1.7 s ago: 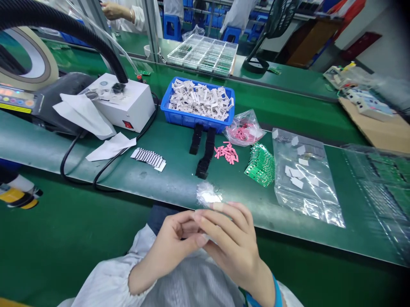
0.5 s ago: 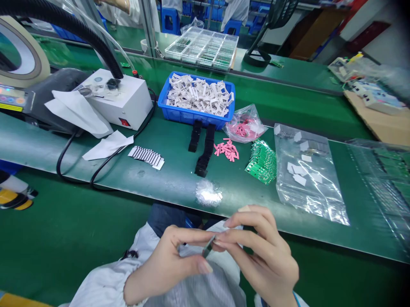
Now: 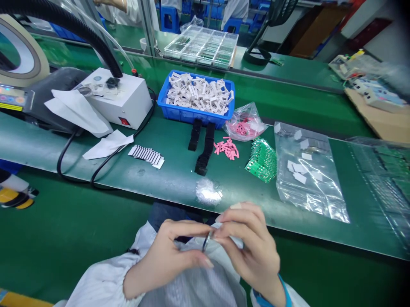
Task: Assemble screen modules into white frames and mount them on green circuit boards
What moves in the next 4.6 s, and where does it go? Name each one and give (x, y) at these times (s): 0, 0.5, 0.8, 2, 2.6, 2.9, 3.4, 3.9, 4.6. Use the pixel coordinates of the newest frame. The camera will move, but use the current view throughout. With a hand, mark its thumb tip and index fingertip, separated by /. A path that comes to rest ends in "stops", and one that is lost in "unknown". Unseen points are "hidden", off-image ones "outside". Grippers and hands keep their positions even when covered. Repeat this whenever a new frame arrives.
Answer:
dark glass screen: (206, 242) (187, 206) (195, 199) (226, 185) (225, 185) (248, 186) (227, 200) (199, 231) (139, 199)
white plastic frame: hidden hidden hidden hidden (183, 78) (233, 191) (221, 234) (198, 231) (138, 199)
left hand: (214, 262)/(217, 232) (193, 216)/(191, 200) (201, 211)/(196, 182) (182, 84)/(179, 90) (188, 76)/(192, 77) (238, 185)/(232, 178) (213, 245)/(221, 256) (178, 225)/(209, 220) (128, 203)/(142, 192)
right hand: (219, 232)/(217, 239) (207, 189)/(205, 183) (205, 208)/(207, 186) (234, 189)/(231, 183) (234, 188)/(231, 182) (251, 196)/(256, 184) (235, 207)/(230, 194) (209, 240)/(206, 220) (150, 196)/(155, 178)

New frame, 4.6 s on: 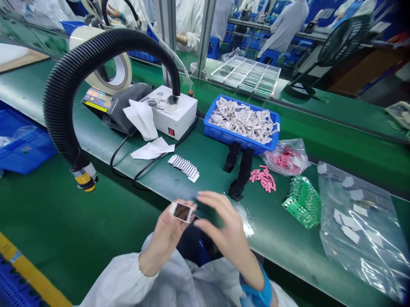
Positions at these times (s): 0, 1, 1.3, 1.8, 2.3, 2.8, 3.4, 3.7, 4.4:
dark glass screen: (183, 211) (217, 252) (237, 272) (234, 277) (222, 249) (206, 246) (105, 195) stops
white plastic frame: (182, 211) (218, 252) (237, 272) (234, 277) (222, 250) (206, 246) (105, 195) stops
white backlight panel: hidden (230, 240) (244, 254) (246, 259) (235, 243) (222, 235) (215, 227) (247, 248) (313, 272)
left hand: (175, 214)/(184, 205) (209, 240)/(228, 248) (232, 265)/(250, 269) (225, 263)/(243, 275) (216, 236)/(233, 242) (195, 232)/(214, 243) (96, 195)/(110, 188) (98, 195)/(113, 185) (98, 191)/(114, 184)
right hand: (196, 213)/(199, 195) (224, 244)/(220, 229) (229, 266)/(229, 245) (234, 271)/(232, 255) (259, 235)/(259, 238) (230, 235)/(218, 236) (220, 231)/(207, 219) (258, 256)/(229, 236) (342, 287)/(270, 264)

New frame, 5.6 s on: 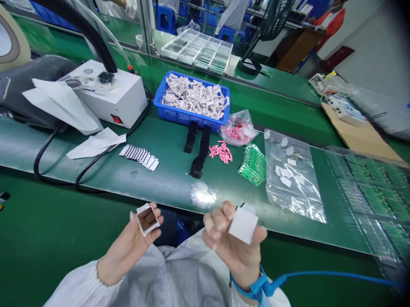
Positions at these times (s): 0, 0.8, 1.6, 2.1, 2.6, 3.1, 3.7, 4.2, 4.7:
dark glass screen: (148, 219) hidden hidden hidden hidden hidden hidden (34, 215) (52, 220)
white plastic frame: (148, 219) (182, 224) (180, 216) (187, 223) (185, 223) (192, 231) (172, 234) (34, 216) (52, 221)
white backlight panel: (243, 223) (184, 225) (180, 215) (187, 222) (185, 222) (192, 231) (172, 233) hidden hidden
pink connector strip: hidden hidden hidden (199, 228) (188, 238) (186, 234) (183, 230) hidden hidden
left hand: (137, 212)/(151, 205) (183, 232)/(190, 210) (172, 209)/(183, 203) (180, 214)/(192, 207) (179, 216)/(192, 210) (183, 238)/(193, 218) (171, 256)/(184, 241) (40, 215)/(45, 199) (44, 223)/(51, 211)
right hand: (257, 241)/(227, 222) (188, 243)/(187, 225) (230, 167)/(228, 165) (218, 221)/(205, 223) (213, 242)/(193, 234) (202, 247)/(197, 247) (172, 246)/(179, 227) (116, 202)/(116, 198) (10, 111)/(13, 122)

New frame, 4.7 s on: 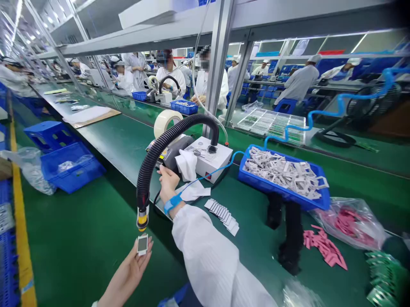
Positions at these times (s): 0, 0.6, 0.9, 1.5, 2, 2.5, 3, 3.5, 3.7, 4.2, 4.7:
dark glass screen: (142, 244) (183, 241) outside outside outside outside hidden hidden hidden hidden hidden
white plastic frame: (142, 245) (183, 242) outside outside outside outside outside outside outside outside hidden
piece of clear tape: hidden (248, 257) outside outside outside hidden hidden hidden hidden hidden hidden
left hand: (140, 245)/(142, 234) (180, 242)/(183, 227) (265, 290)/(275, 289) outside outside outside outside outside outside outside outside
right hand: (163, 163)/(159, 167) (253, 264)/(248, 286) outside outside outside outside outside outside outside outside outside

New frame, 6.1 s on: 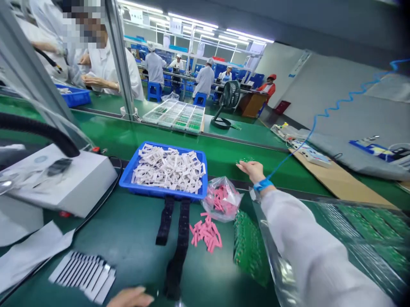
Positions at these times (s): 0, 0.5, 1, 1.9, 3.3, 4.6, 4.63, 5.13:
green circuit board: (243, 162) (223, 150) (210, 154) hidden hidden hidden hidden hidden
right hand: (243, 155)/(241, 158) (220, 147)/(220, 151) (207, 197)/(218, 202) unknown

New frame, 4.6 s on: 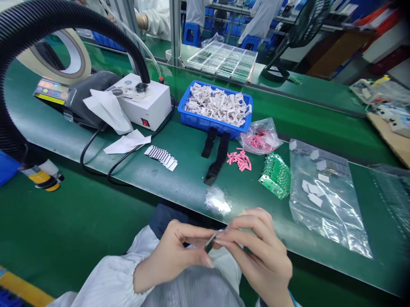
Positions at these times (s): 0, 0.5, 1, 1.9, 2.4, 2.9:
dark glass screen: (210, 243) (212, 247) (213, 249) (221, 204) (232, 198) (241, 194)
left hand: (218, 267)/(225, 231) (223, 279)/(227, 235) (224, 275)/(223, 238) (223, 222)/(232, 177) (214, 107)/(210, 105) (227, 136)/(223, 133)
right hand: (225, 232)/(220, 237) (226, 235)/(224, 242) (227, 242)/(224, 247) (220, 212)/(222, 197) unknown

